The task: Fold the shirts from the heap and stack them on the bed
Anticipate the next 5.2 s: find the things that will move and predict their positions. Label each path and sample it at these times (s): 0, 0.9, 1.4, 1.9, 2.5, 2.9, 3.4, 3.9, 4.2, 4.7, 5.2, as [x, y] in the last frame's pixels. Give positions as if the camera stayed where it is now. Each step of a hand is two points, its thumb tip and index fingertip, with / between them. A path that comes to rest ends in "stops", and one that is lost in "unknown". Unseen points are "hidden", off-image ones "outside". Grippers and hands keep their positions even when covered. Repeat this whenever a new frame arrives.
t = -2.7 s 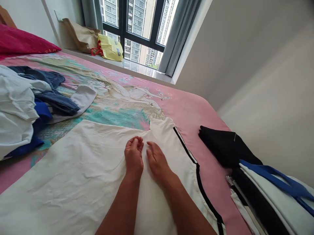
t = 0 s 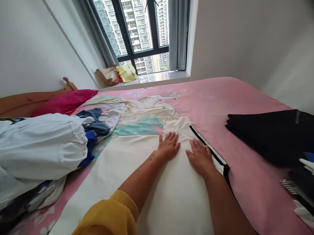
cream T-shirt with black stripes: [147, 196] [149, 201] [158, 198] [159, 198] [157, 203] [145, 217] [141, 200] [136, 225] outside outside outside
left hand: [181, 144]/[179, 135] outside/[67, 211] unknown
right hand: [187, 150]/[188, 141] [188, 149]/[192, 142] [187, 149]/[191, 142] [187, 149]/[191, 142] [187, 149]/[191, 142] [134, 178]/[137, 161] [217, 224]/[223, 196] unknown

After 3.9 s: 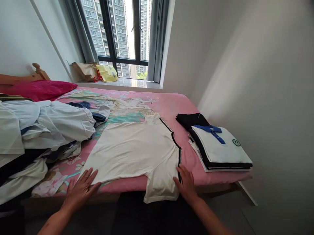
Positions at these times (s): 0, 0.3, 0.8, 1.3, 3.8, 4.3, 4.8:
cream T-shirt with black stripes: [137, 148] [133, 149] [133, 152] [133, 153] [133, 150] [137, 157] [139, 156]
left hand: [98, 183]/[98, 171] [87, 195]/[90, 182] [80, 193]/[88, 183] [77, 187]/[84, 181] [89, 168]/[81, 174] unknown
right hand: [176, 177]/[178, 167] [182, 194]/[183, 190] [180, 192]/[176, 191] [179, 194]/[175, 192] [180, 163]/[183, 165] [186, 168]/[188, 171] [193, 167]/[190, 163]

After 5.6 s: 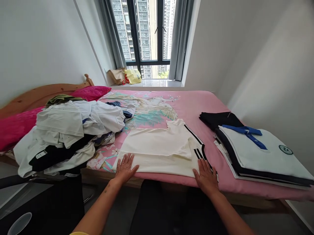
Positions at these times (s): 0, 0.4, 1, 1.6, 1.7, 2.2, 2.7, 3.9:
left hand: [137, 165]/[133, 155] [134, 161]/[132, 153] [135, 162]/[132, 154] [177, 172]/[180, 163] [178, 171]/[179, 162] [187, 166]/[187, 155] [184, 159]/[183, 150] [139, 155]/[135, 148]
right hand: [196, 169]/[199, 160] [196, 169]/[199, 160] [195, 169]/[199, 160] [195, 167]/[199, 158] [195, 167]/[199, 158] [195, 166]/[199, 157] [195, 165]/[199, 156] [215, 167]/[212, 163]

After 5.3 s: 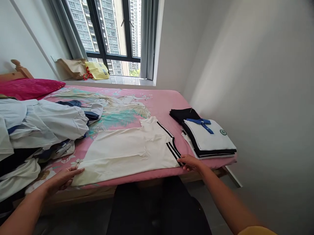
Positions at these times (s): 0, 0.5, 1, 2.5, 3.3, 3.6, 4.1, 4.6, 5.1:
right hand: [176, 160]/[178, 161] [178, 163]/[180, 164] [178, 165]/[180, 167] [167, 142]/[168, 139] [157, 155]/[153, 152] [161, 149]/[161, 142] [158, 149]/[159, 142] [177, 165]/[180, 156] [183, 163]/[184, 167]

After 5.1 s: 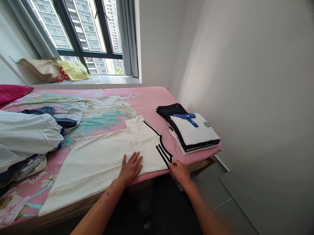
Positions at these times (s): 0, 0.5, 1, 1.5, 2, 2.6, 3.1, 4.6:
cream T-shirt with black stripes: [113, 161] [114, 160] [116, 160] [114, 159] [113, 163] [121, 159] [120, 157] [113, 168]
left hand: [140, 166]/[142, 157] [142, 168]/[143, 158] [89, 192]/[89, 177] [98, 182]/[100, 169] [128, 152]/[130, 142] [88, 142]/[91, 137] [86, 142]/[88, 142] [63, 173]/[69, 171]
right hand: [170, 163]/[171, 166] [164, 161]/[162, 156] [150, 171]/[149, 161] [134, 166]/[132, 157] [136, 142]/[135, 137] [138, 126]/[139, 119] [137, 121]/[137, 120] [151, 150]/[150, 150]

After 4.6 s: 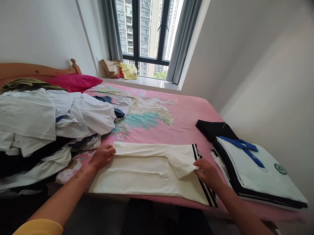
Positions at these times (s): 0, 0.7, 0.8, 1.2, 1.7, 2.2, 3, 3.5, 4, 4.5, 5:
cream T-shirt with black stripes: [152, 170] [152, 168] [152, 168] [162, 164] [159, 165] [153, 169] [158, 168] [154, 169] stops
left hand: [113, 154]/[116, 154] [188, 165]/[179, 147] [185, 150]/[181, 144] [179, 134]/[179, 133] [181, 150]/[185, 151] [178, 173]/[183, 174] [164, 170]/[168, 166] [117, 154]/[120, 155] [116, 160]/[121, 155] [153, 161]/[157, 155] [141, 155]/[145, 153]
right hand: [197, 169]/[194, 168] [186, 149]/[183, 148] [185, 144]/[183, 142] [185, 163]/[182, 162] [197, 148]/[191, 147] [197, 148]/[194, 150] [187, 188]/[179, 173] [184, 171]/[176, 164] [180, 173]/[177, 175] [185, 157]/[186, 166] [179, 161]/[178, 167]

